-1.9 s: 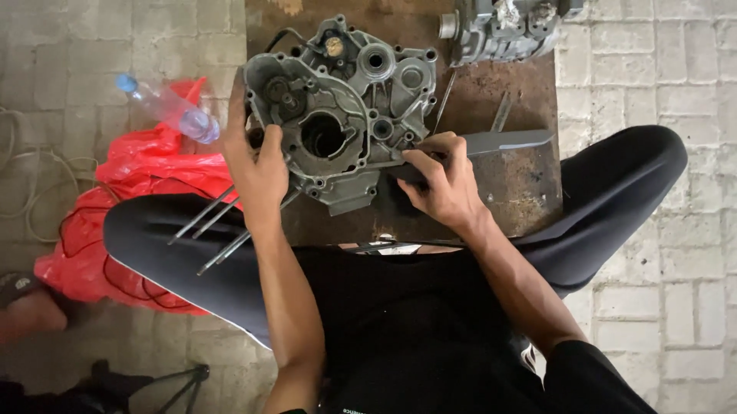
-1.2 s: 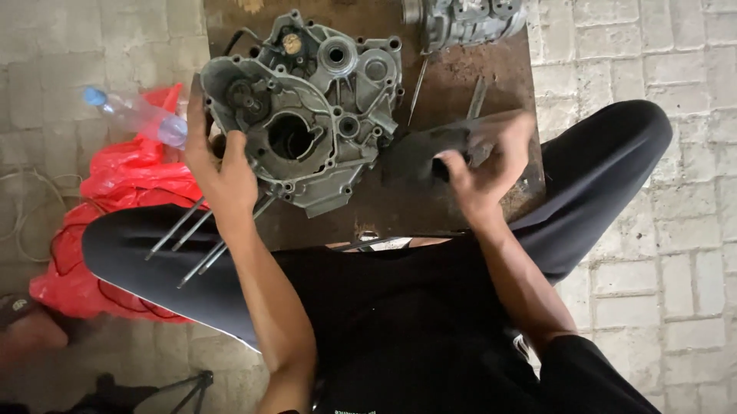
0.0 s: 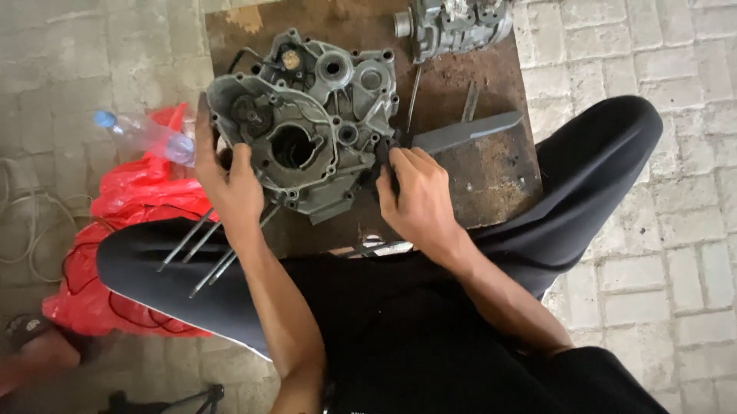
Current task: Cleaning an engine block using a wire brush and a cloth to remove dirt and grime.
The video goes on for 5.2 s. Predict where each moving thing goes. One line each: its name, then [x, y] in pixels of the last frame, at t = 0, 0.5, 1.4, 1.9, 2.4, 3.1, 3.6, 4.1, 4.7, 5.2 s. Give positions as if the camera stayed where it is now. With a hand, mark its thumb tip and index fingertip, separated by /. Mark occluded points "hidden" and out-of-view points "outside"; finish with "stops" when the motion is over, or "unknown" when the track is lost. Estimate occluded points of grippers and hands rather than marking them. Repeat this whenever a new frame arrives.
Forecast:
black cloth: [383, 163] [384, 164] [402, 160] [400, 138] [396, 153] [385, 168] [383, 176] [386, 194] [405, 180] [411, 179]
left hand: [246, 146]/[210, 96] [246, 148]/[211, 99] [246, 147]/[209, 93] [244, 146]/[208, 95] [243, 148]/[204, 99] [242, 152]/[208, 101] [247, 157]/[211, 104] [247, 158]/[210, 105] [357, 189]/[328, 167] [361, 182]/[330, 170]
right hand: [384, 167]/[390, 178] [386, 174]/[385, 158] [387, 184]/[388, 162] [381, 191]/[392, 162] [366, 214]/[374, 180] [366, 202]/[377, 191] [368, 215]/[374, 200] [408, 209]/[413, 209] [427, 190]/[436, 209] [430, 186]/[437, 207]

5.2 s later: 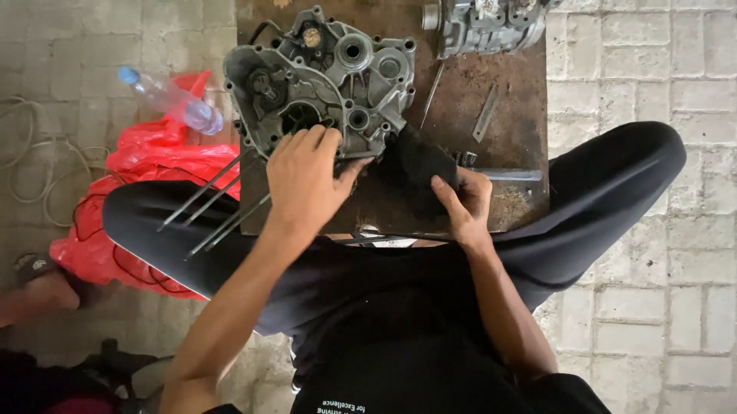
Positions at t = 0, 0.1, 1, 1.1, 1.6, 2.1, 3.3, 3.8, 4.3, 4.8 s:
gray metal engine block: [319, 97] [319, 95] [339, 86] [335, 90] [342, 85] [345, 82] stops
black cloth: [417, 169] [417, 168] [429, 167] [429, 166] [430, 154] [428, 138] [434, 110] [410, 113] [413, 110] [460, 112]
left hand: [365, 164]/[335, 147] [360, 163]/[334, 147] [294, 95]/[278, 127] [285, 98]/[275, 128] [299, 92]/[295, 130] [310, 88]/[296, 133] [317, 97]/[299, 137] [306, 90]/[297, 141] [316, 96]/[300, 139] [309, 96]/[296, 148]
right hand: [435, 178]/[439, 201] [436, 177]/[440, 200] [439, 174]/[445, 200] [439, 173]/[445, 199] [435, 164]/[429, 175] [409, 162]/[413, 166] [398, 156]/[411, 136] [368, 169]/[388, 121] [399, 162]/[409, 146] [473, 107]/[513, 94]

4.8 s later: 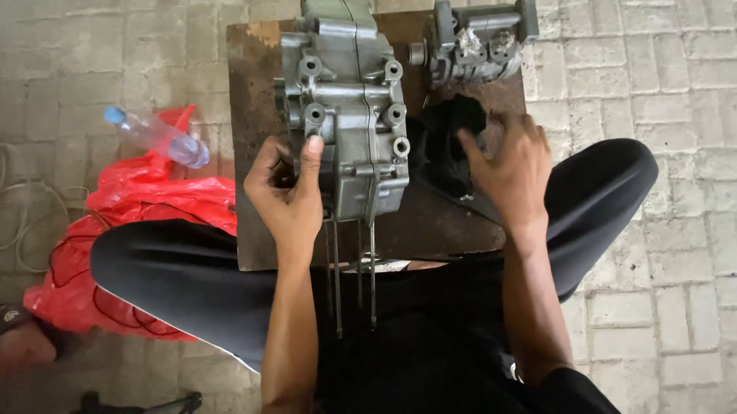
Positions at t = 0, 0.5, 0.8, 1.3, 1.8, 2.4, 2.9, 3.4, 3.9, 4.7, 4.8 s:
gray metal engine block: [344, 115] [345, 115] [345, 114] [339, 114] [325, 111] [348, 111] [355, 110] stops
black cloth: [447, 140] [450, 139] [457, 119] [449, 127] stops
gray-handled wire brush: [472, 202] [472, 202] [472, 202] [458, 194] [473, 184] [458, 187] [468, 177] [423, 166] [439, 166] [475, 128] [440, 157]
left hand: [308, 133]/[296, 181] [309, 131]/[294, 178] [314, 136]/[297, 175] [312, 131]/[297, 171] [300, 132]/[283, 101] [408, 176]/[299, 112] [413, 178]/[304, 104] [402, 188]/[305, 104] [403, 194]/[305, 105] [403, 199]/[305, 106] [404, 201]/[303, 108]
right hand: [458, 136]/[494, 122] [443, 153]/[462, 129] [500, 105]/[518, 85] [435, 204]/[465, 167] [454, 194]/[482, 166] [454, 194]/[473, 147] [472, 177]/[468, 166] [422, 137]/[424, 148] [439, 136]/[444, 140] [445, 114]/[455, 119] [425, 135]/[429, 129]

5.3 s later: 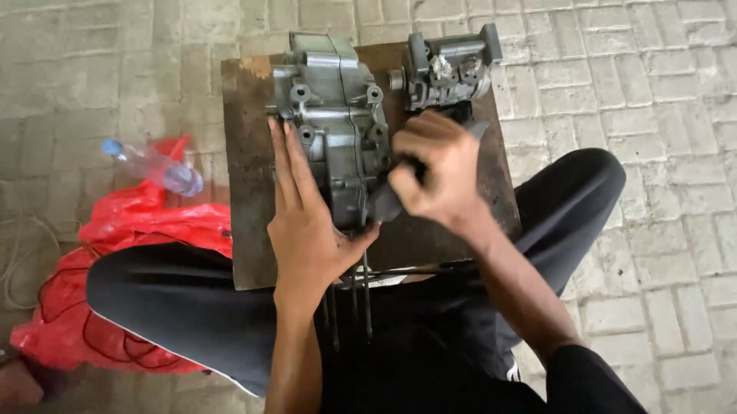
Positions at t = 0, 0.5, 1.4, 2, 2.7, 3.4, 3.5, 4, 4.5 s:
gray-handled wire brush: [417, 175] [421, 173] [443, 153] [424, 162] [430, 148] [422, 167] [421, 152] [421, 159] [424, 160]
right hand: [402, 156]/[405, 155] [401, 158]/[415, 156] [433, 141]/[429, 144] [404, 145]/[413, 147] [402, 144]/[414, 153] [404, 152]/[408, 155] [408, 144]/[410, 145] stops

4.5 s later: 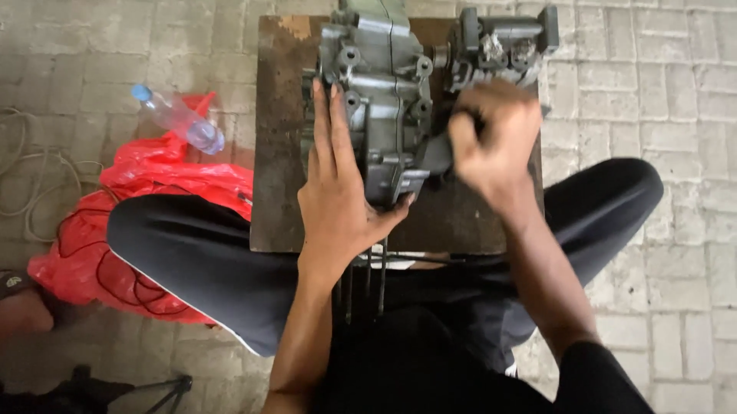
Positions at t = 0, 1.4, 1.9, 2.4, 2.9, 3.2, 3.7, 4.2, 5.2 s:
gray-handled wire brush: [472, 138] [473, 153] [477, 142] [486, 138] [486, 138] [516, 167] [477, 140] [479, 160] [480, 143]
right hand: [457, 120]/[456, 126] [457, 125]/[459, 132] [462, 120]/[458, 126] [467, 120]/[465, 115] [467, 119]/[468, 115] [498, 132]/[490, 136] [445, 90]/[447, 108] [461, 113]/[456, 128] [451, 98]/[459, 129]

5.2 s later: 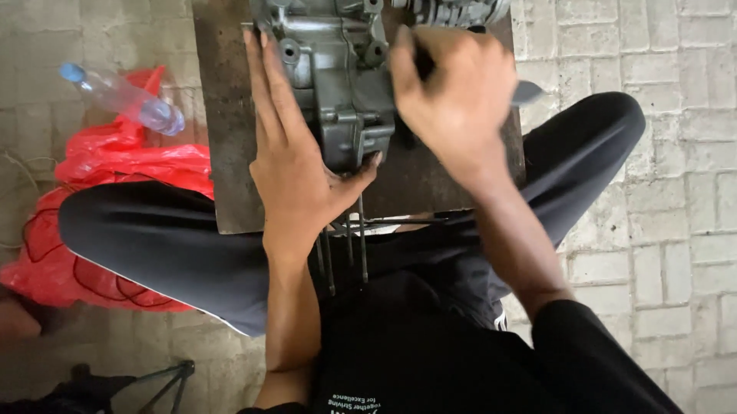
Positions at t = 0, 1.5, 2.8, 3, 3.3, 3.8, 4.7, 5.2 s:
black cloth: [410, 87] [410, 87] [431, 51] [435, 72] [445, 67] [502, 27] [472, 51] [529, 59]
gray-handled wire brush: [447, 92] [473, 168] [450, 187] stops
left hand: [389, 150]/[264, 48] [390, 151]/[268, 46] [392, 154]/[273, 49] [392, 155]/[275, 51] [393, 153]/[273, 49] [388, 159]/[269, 53] [450, 125]/[464, 73] [451, 126]/[447, 76]
right hand: [411, 40]/[423, 77] [410, 137]/[429, 151] [447, 47]/[448, 34] [454, 60]/[457, 43] [439, 105]/[449, 57] outside outside outside

